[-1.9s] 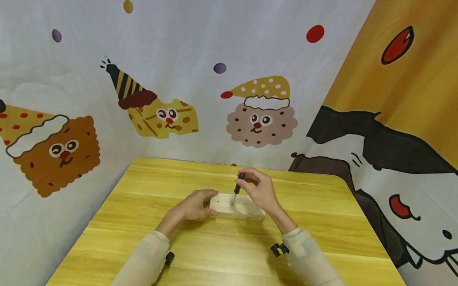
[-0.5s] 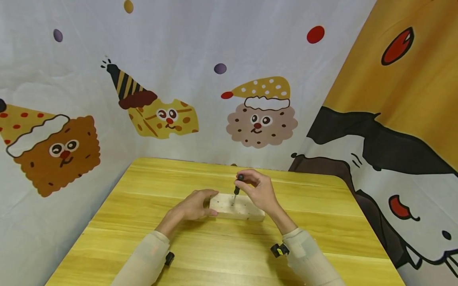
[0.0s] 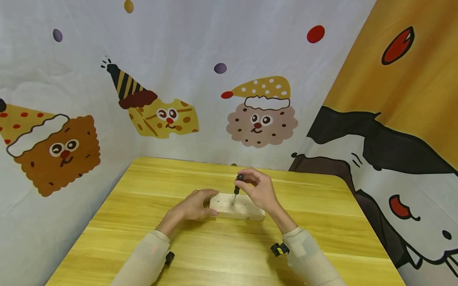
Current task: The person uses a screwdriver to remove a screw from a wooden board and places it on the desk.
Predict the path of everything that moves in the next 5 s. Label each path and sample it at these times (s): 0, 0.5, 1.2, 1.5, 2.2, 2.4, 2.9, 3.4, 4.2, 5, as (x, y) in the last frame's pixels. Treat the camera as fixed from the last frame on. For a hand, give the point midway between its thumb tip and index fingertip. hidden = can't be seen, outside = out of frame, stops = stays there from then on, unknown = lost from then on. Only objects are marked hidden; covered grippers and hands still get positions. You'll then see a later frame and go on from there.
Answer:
black-handled screwdriver: (237, 189) (237, 188) (238, 189) (238, 189) (237, 188) (238, 187) (238, 189) (238, 188) (240, 187) (259, 187)
right hand: (237, 179) (237, 178) (237, 180) (238, 181) (238, 176) (238, 177) (239, 178) (238, 177) (242, 178) (269, 179)

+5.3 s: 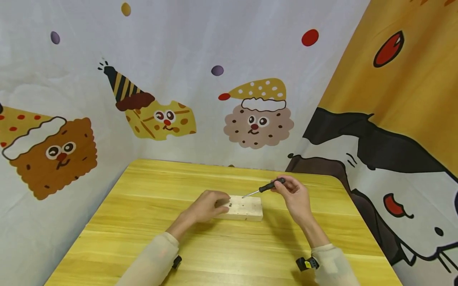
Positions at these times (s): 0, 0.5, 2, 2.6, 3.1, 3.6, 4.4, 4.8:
black-handled screwdriver: (264, 188) (272, 188) (282, 190) (284, 191) (288, 192) (292, 196) (294, 199) (294, 202)
left hand: (231, 207) (232, 208) (232, 206) (233, 204) (231, 201) (219, 195) (196, 189) (190, 193)
right hand: (277, 181) (287, 185) (296, 189) (298, 190) (301, 191) (304, 196) (304, 202) (302, 206)

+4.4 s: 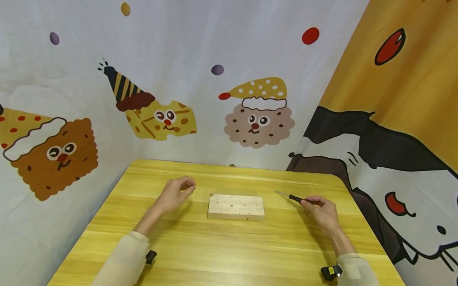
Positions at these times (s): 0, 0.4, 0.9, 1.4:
left hand: (196, 189) (191, 192) (189, 197) (190, 202)

